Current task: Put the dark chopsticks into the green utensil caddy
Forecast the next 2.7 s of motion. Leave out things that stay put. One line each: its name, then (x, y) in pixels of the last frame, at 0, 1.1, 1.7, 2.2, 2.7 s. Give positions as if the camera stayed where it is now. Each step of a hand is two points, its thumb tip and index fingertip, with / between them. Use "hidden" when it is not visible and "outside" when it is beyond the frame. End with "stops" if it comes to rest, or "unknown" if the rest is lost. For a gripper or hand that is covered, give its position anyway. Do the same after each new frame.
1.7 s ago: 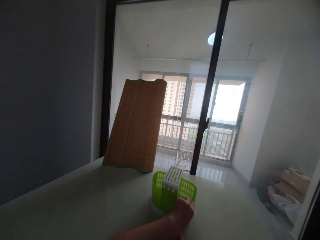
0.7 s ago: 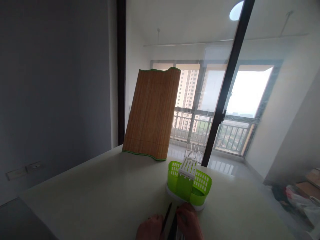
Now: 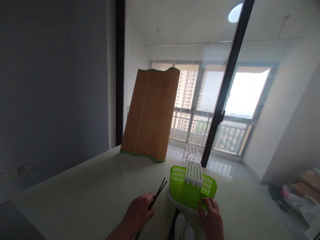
pair of dark chopsticks: (153, 203) (166, 162) (181, 169) stops
pair of dark chopsticks: hidden hidden hidden (174, 224) (172, 233)
left hand: (151, 207)/(155, 207) (168, 163)/(168, 163) (181, 170)/(182, 167) (178, 170)/(180, 163) outside/(167, 238)

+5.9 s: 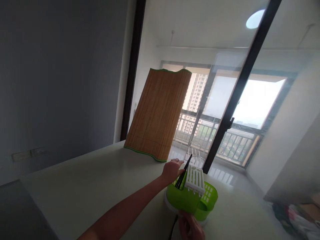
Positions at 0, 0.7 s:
pair of dark chopsticks: (173, 228) (167, 238)
left hand: (184, 170)/(184, 164) outside

